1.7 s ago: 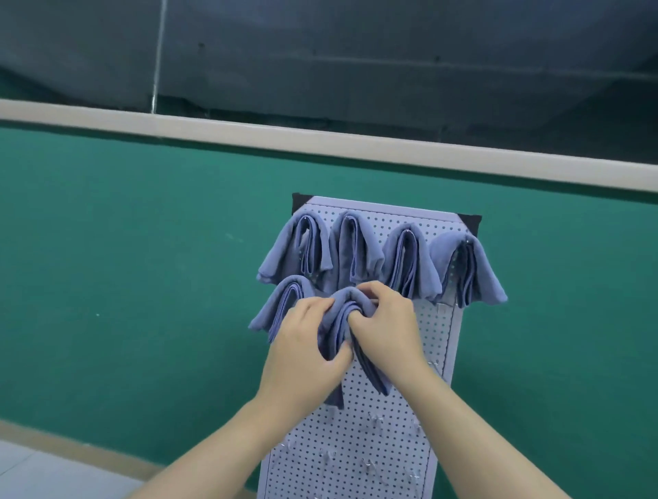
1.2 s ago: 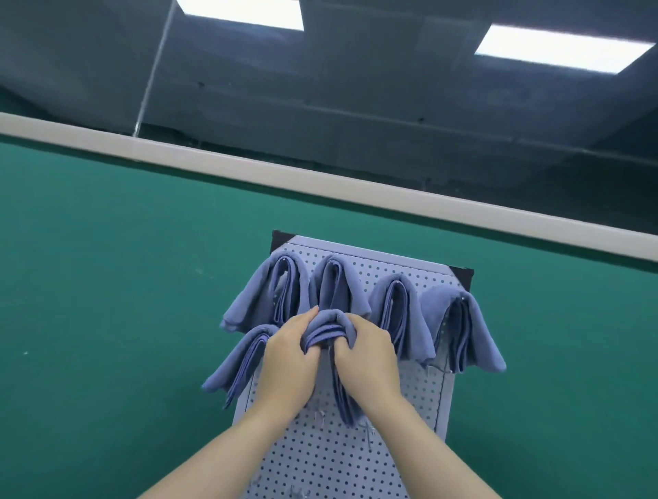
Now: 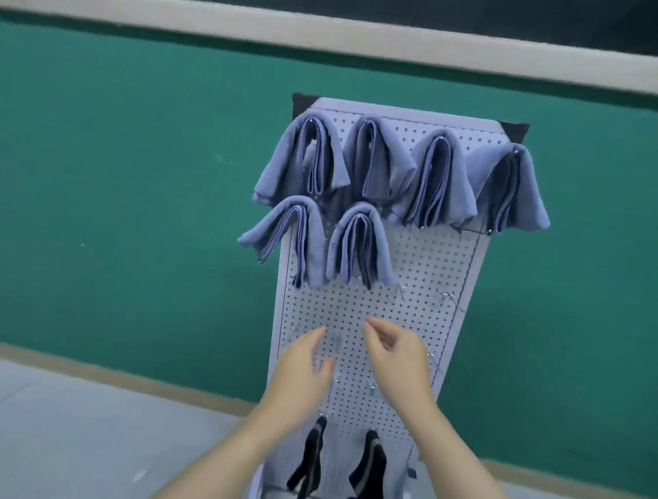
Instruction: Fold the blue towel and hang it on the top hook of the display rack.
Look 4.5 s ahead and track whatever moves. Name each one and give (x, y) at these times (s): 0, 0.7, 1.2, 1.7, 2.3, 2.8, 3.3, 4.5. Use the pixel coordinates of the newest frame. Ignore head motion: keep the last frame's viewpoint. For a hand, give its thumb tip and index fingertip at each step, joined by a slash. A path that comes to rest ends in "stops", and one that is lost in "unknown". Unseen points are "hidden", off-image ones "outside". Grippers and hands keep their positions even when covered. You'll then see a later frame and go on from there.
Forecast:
left hand: (333, 356)/(324, 323) outside outside outside outside outside (324, 483)/(324, 481) (153, 480)/(158, 476)
right hand: (363, 328)/(363, 316) outside outside outside (351, 476)/(349, 482) (401, 479)/(398, 483) outside (424, 418)/(420, 440)

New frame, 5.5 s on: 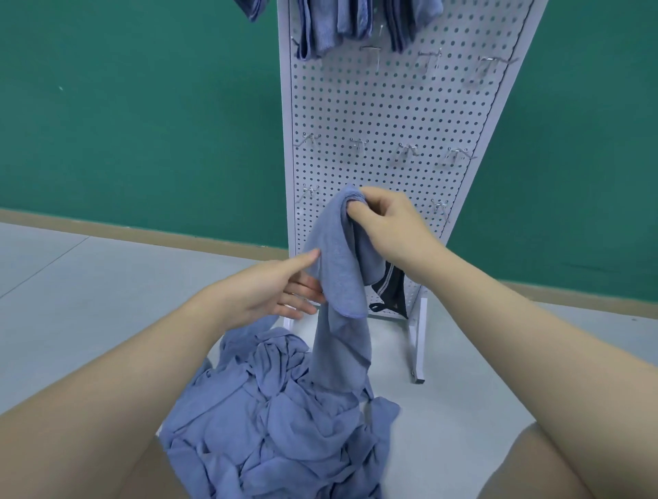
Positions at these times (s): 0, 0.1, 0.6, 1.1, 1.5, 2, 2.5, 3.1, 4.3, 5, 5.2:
blue towel: (341, 283) (337, 285) (324, 291) (315, 292) (324, 293) (321, 296) (342, 312) (324, 285) (342, 297) (327, 302) (337, 284)
left hand: (319, 249)/(322, 293) (323, 257)/(320, 298) (285, 231)/(284, 232) (311, 249)/(340, 234) (290, 211)/(289, 213) (285, 206)/(294, 207) (362, 249)/(348, 249) (319, 214)/(310, 223) (345, 277)/(364, 252) (338, 229)/(340, 240) (346, 247)/(349, 248)
right hand: (353, 201)/(346, 217) (352, 205)/(347, 221) (343, 279)/(344, 289) (335, 272)/(334, 261) (346, 302)/(346, 295) (359, 230)/(385, 253) (349, 220)/(351, 242) (315, 287)/(330, 298) (354, 227)/(363, 250) (353, 234)/(358, 257) (359, 219)/(355, 243)

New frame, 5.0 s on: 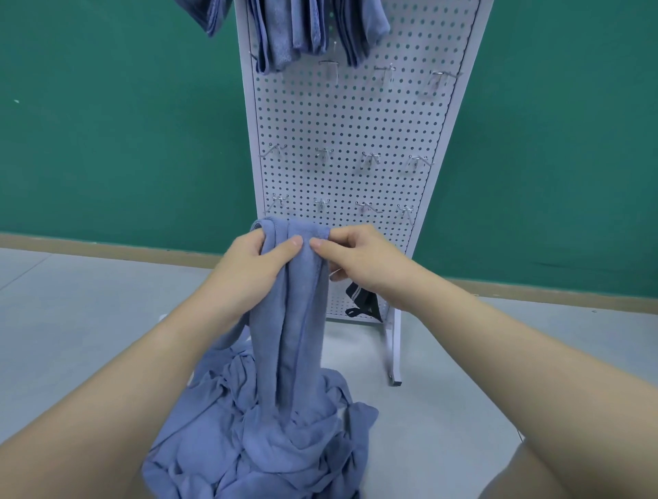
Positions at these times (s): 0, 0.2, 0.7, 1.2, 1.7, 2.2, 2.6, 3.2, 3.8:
blue towel: (291, 309) (300, 290) (287, 286) (310, 287) (323, 277) (339, 278) (337, 278) (329, 275) (338, 276)
left hand: (298, 236)/(301, 247) (307, 254)/(311, 254) (243, 211)/(255, 209) (256, 230)/(267, 232) (257, 236)/(265, 241) (262, 263)/(249, 278) (258, 271)/(246, 279) (245, 233)/(243, 247) (285, 258)/(295, 263)
right hand: (313, 241)/(321, 263) (320, 226)/(317, 249) (362, 212)/(365, 241) (360, 196)/(351, 198) (393, 180)/(380, 181) (407, 176)/(391, 179) (403, 177)/(388, 181) (408, 180)/(391, 186) (400, 195)/(385, 192)

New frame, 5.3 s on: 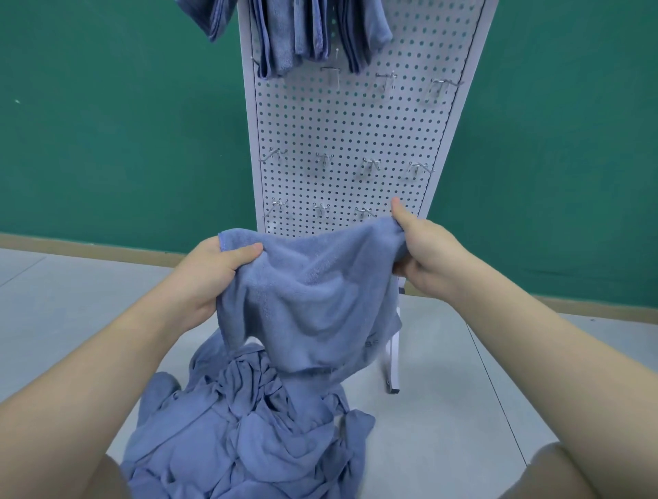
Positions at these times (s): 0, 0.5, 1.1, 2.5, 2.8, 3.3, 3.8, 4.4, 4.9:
blue towel: (314, 298) (311, 275) (319, 271) (325, 276) (329, 285) (310, 275) (308, 257) (306, 273) (318, 276)
left hand: (261, 248)/(270, 249) (230, 211)/(250, 230) (231, 232)/(251, 223) (223, 241)/(248, 227) (230, 214)/(243, 227) (215, 209)/(230, 220) (201, 191)/(210, 214) (222, 224)/(224, 231) (214, 206)/(202, 214)
right hand: (390, 200)/(371, 228) (389, 206)/(381, 211) (391, 218)/(386, 209) (409, 197)/(393, 204) (407, 198)/(392, 212) (403, 211)/(401, 220) (418, 188)/(401, 200) (406, 210)/(401, 222) (414, 196)/(404, 203)

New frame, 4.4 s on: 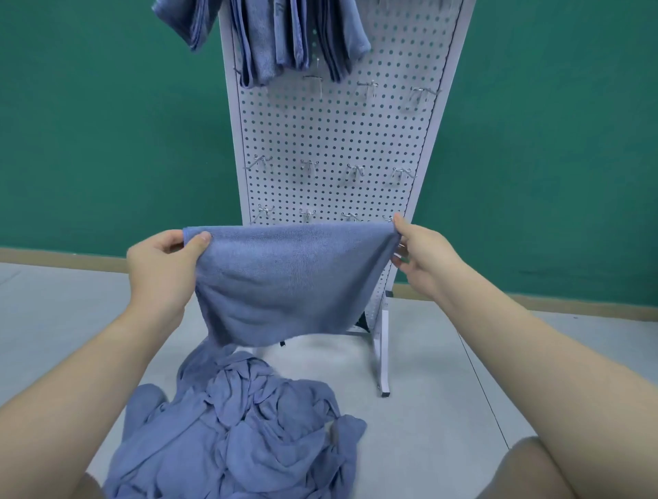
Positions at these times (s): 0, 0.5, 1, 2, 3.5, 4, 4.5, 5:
blue towel: (291, 280) (303, 282) (286, 336) (282, 325) (314, 323) (316, 307) (320, 313) (317, 295)
left hand: (205, 233)/(207, 239) (196, 214)/(184, 223) (230, 288)/(224, 295) (269, 269)/(285, 281) (271, 229)/(276, 235) (304, 289)/(290, 270) (294, 279)/(292, 270) (295, 259)/(236, 287)
right hand: (389, 215)/(385, 227) (396, 201)/(386, 208) (344, 315)/(350, 313) (279, 263)/(280, 285) (331, 203)/(342, 237) (341, 206)/(358, 236) (348, 206)/(363, 236) (353, 201)/(368, 233)

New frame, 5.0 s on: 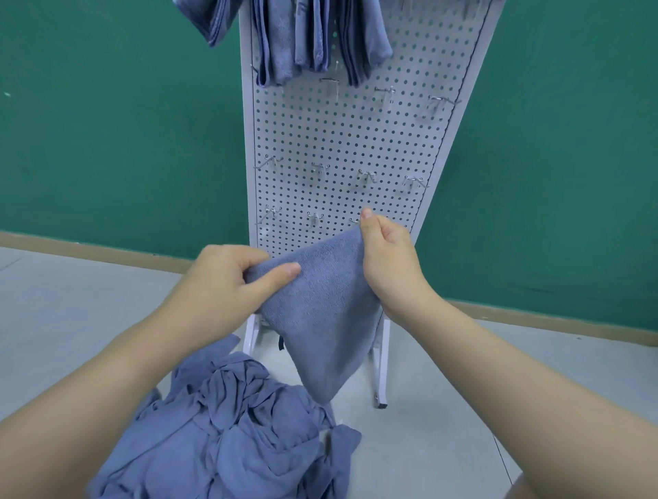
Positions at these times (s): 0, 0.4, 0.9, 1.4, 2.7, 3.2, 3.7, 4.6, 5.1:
blue towel: (324, 303) (292, 324) (303, 330) (305, 314) (306, 332) (292, 322) (303, 316) (306, 316) (308, 319)
left hand: (303, 266)/(241, 291) (262, 231)/(222, 255) (293, 260)/(301, 259) (275, 233)/(277, 236) (307, 263)/(277, 280) (277, 252)/(249, 276) (298, 263)/(282, 278) (298, 254)/(292, 258) (313, 240)/(316, 258)
right hand: (365, 209)/(380, 242) (301, 220)/(306, 253) (300, 265)/(291, 262) (324, 243)/(313, 248) (305, 253)/(306, 275) (287, 258)/(296, 281) (304, 250)/(313, 276) (312, 255)/(316, 275) (317, 237)/(315, 263)

